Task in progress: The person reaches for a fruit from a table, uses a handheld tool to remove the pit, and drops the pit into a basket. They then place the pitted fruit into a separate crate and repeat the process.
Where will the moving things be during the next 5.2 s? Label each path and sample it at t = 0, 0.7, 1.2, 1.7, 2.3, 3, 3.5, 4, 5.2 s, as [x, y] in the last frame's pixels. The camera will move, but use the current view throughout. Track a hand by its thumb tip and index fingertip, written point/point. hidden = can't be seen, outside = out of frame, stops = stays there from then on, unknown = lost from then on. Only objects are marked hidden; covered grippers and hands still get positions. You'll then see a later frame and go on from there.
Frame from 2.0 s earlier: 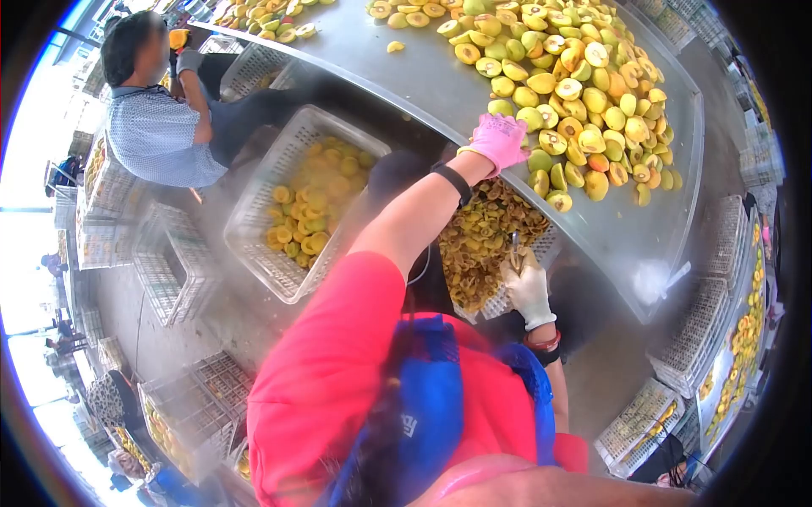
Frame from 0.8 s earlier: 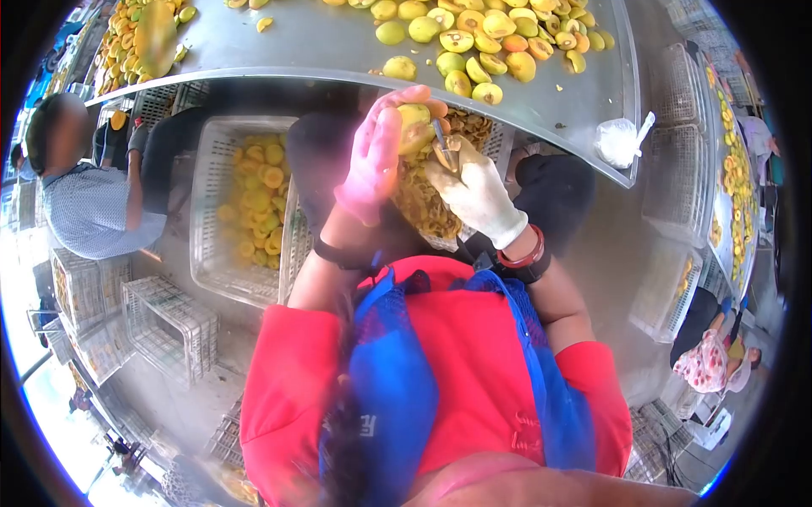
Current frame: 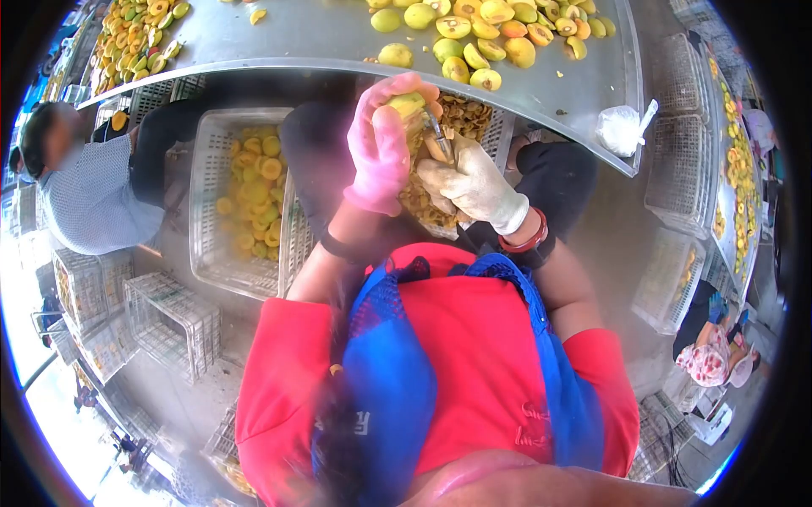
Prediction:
metal pitting tool: [439, 136] [431, 160] [441, 157] [440, 161] [457, 149] [447, 127] [438, 147] [440, 143] [410, 197]
yellow-green peach half: [406, 110] [425, 123] [284, 129] hidden hidden hidden hidden hidden hidden
yellow peach half: [395, 56] [395, 56] [395, 56] [395, 56] [400, 38] [424, 109] [425, 117] [429, 119] [387, 126]
left hand: [383, 108]/[411, 82] [412, 122]/[435, 100] [250, 122]/[269, 108] [340, 69]/[318, 61] [398, 27]/[399, 20] [397, 86]/[434, 73] [385, 80]/[443, 89] [389, 73]/[449, 93] [329, 80]/[410, 96]
right hand: [422, 171]/[419, 156] [415, 187]/[418, 185] [427, 182]/[428, 178] [429, 173]/[431, 163] [446, 165]/[446, 163] [445, 151]/[453, 134] [431, 164]/[429, 149] [432, 171]/[426, 168] [414, 221]/[406, 214]

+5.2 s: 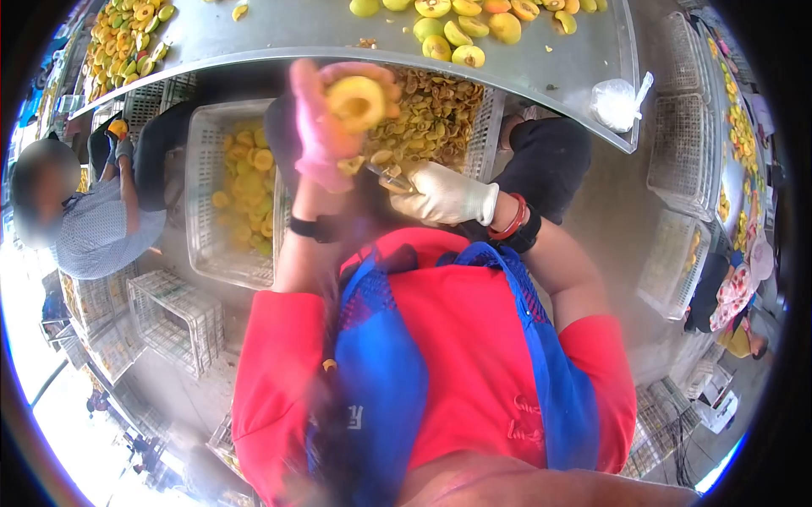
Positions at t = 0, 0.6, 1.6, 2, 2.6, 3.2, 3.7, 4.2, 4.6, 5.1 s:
metal pitting tool: [390, 176] [429, 128] [438, 108] [431, 109] [415, 113] [412, 125] [414, 142] [421, 149] [428, 136] [450, 127]
yellow peach half: [436, 48] [436, 48] [422, 79] [415, 83] [401, 81] [403, 93] [405, 110] [229, 130] hidden hidden
left hand: [293, 64]/[379, 73] [348, 53]/[324, 47] [391, 52]/[435, 56] [381, 67]/[424, 62] [380, 77]/[404, 58] [377, 71]/[412, 72] [389, 91]/[420, 95] [181, 137]/[226, 103] [195, 169]/[189, 174] [434, 38]/[429, 14]
right hand: [395, 200]/[387, 194] [424, 146]/[430, 131] [434, 128]/[441, 114] [422, 130]/[422, 115] [407, 139]/[406, 112] [401, 145]/[397, 143] [407, 177]/[414, 175] [413, 169]/[412, 157] [429, 151]/[434, 139] [449, 144]/[456, 128]

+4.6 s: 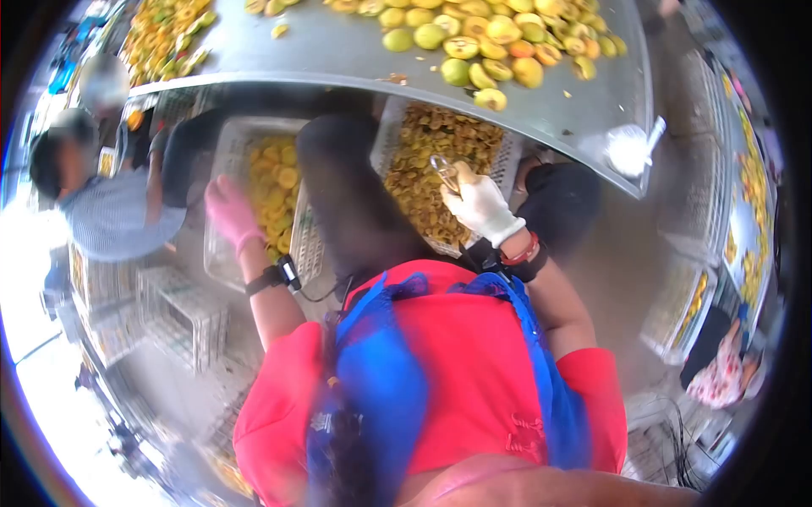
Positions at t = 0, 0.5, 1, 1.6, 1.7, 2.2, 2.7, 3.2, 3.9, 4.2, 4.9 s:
metal pitting tool: [445, 175] [466, 169] [488, 165] [473, 148] [475, 147] [470, 148] [477, 165] [470, 153] [459, 182] [456, 191] [439, 201]
yellow-green peach half: [455, 72] [455, 72] [444, 66] [459, 125] [458, 124] [469, 122] [474, 134] [471, 122] [466, 154] [461, 161] [318, 135]
left hand: [223, 179]/[217, 182] [459, 80]/[456, 55] [454, 81]/[446, 43] [441, 114]/[461, 92] [445, 123]/[460, 94] [447, 101]/[480, 93] [461, 115]/[493, 104] [422, 78]/[494, 94] [451, 119]/[488, 152] [444, 121]/[479, 158] [274, 111]/[324, 99]
right hand: [445, 190]/[451, 178] [464, 184]/[472, 170] [475, 181]/[481, 170] [456, 166]/[457, 154] [456, 175]/[454, 170] [459, 165]/[456, 149] [467, 203]/[457, 189] [454, 185]/[447, 159] [443, 208]/[435, 199] [442, 213]/[437, 210] [433, 212]/[437, 191]

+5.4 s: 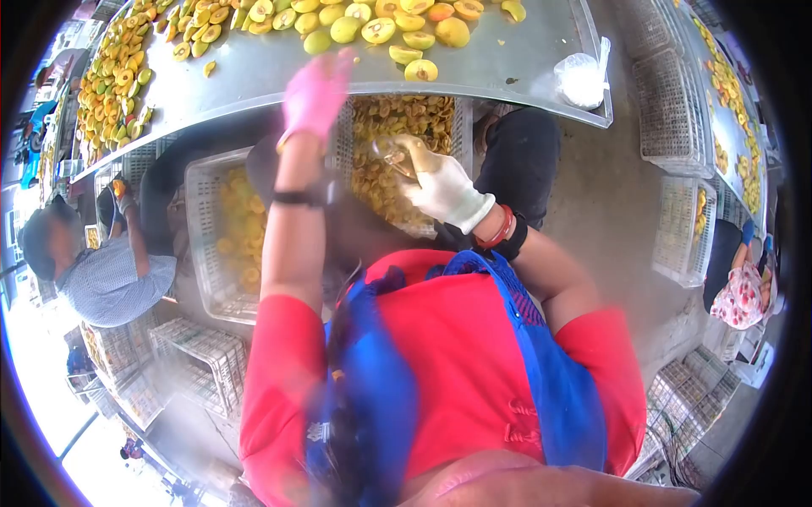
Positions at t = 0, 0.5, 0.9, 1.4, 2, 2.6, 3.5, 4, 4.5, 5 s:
metal pitting tool: [393, 158] [429, 145] [404, 129] [403, 136] [406, 119] [384, 126] [358, 151] [364, 162] [380, 175] [394, 161]
yellow peach half: [405, 55] [389, 43] [366, 106] [383, 116] [361, 103] [334, 132] [315, 138] [310, 146] [194, 190] hidden
left hand: [349, 59]/[333, 63] [400, 52]/[373, 34] [372, 98]/[370, 87] [355, 99]/[388, 90] [376, 77]/[384, 65] [293, 97]/[347, 76] [304, 135]/[337, 102] [309, 132]/[343, 119] [194, 175]/[203, 167] [316, 43]/[297, 31]
right hand: [399, 179]/[397, 141] [422, 165]/[429, 137] [397, 156]/[399, 140] [398, 164]/[398, 147] [394, 138]/[393, 132] [371, 151]/[374, 137] [355, 182]/[344, 157] [352, 195]/[355, 189] [376, 207]/[367, 198] [393, 179]/[397, 160]

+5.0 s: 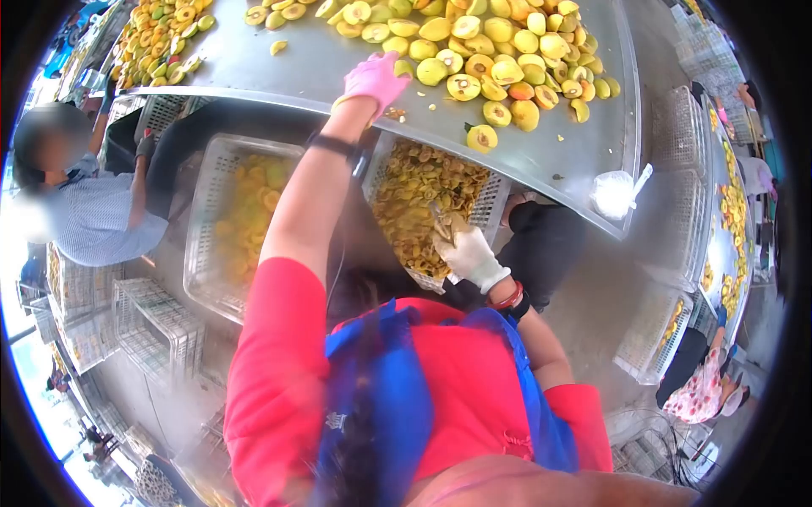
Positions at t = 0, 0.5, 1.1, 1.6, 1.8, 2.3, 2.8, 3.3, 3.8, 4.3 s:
metal pitting tool: [441, 222] [454, 210] [453, 201] [441, 204] [442, 201] [440, 204] [492, 188] [446, 203] [442, 209] [443, 232]
yellow-green peach half: [401, 68] [407, 91] [434, 172] [429, 172] [425, 171] [424, 174] [433, 173] [430, 167] [432, 173] [442, 193]
left hand: [408, 76]/[392, 54] [402, 74]/[424, 79] [430, 172]/[450, 149] [436, 184]/[443, 152] [433, 185]/[438, 153] [430, 192]/[437, 151] [444, 189]/[436, 145] [426, 174]/[436, 147] [432, 172]/[444, 157] [432, 194]/[462, 182]
right hand: [436, 239]/[443, 221] [447, 227]/[452, 214] [441, 223]/[450, 209] [434, 229]/[434, 207] [426, 230]/[429, 210] [428, 228]/[427, 205] [453, 209]/[476, 183] [432, 227]/[444, 202] [424, 234]/[431, 211] [427, 263]/[431, 264]

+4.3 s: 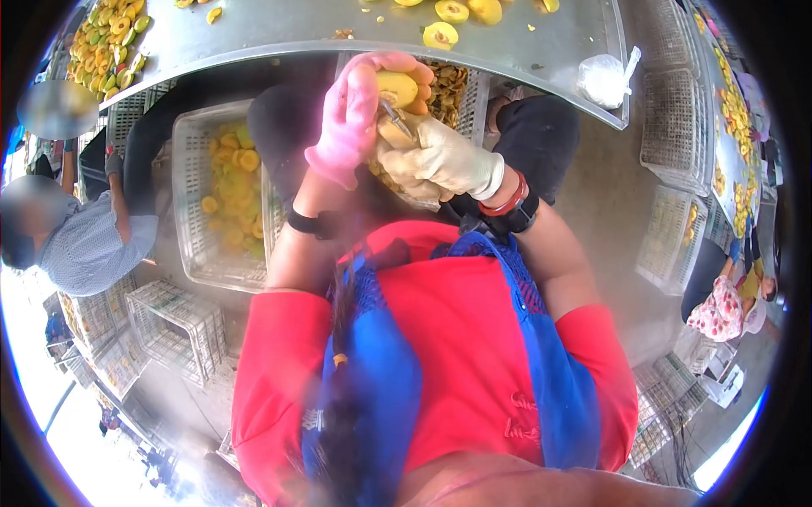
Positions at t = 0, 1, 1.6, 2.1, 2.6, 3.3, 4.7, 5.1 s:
metal pitting tool: [396, 123] [421, 135] [463, 115] [440, 104] [432, 105] [420, 120] [435, 134] [445, 120]
yellow peach half: [440, 35] [440, 35] [429, 33] [425, 76] [416, 79] [415, 91] hidden hidden
left hand: [359, 75]/[406, 65] [310, 64]/[294, 53] [451, 33]/[437, 18] [405, 45]/[437, 53] [387, 60]/[419, 48] [393, 71]/[422, 69] outside [432, 8]/outside
right hand: [385, 161]/[391, 162] [421, 155]/[426, 133] [449, 136]/[458, 123] [429, 128]/[433, 110] [419, 132]/[422, 108] [411, 150]/[405, 130] [429, 149]/[428, 136] [439, 143]/[443, 128]

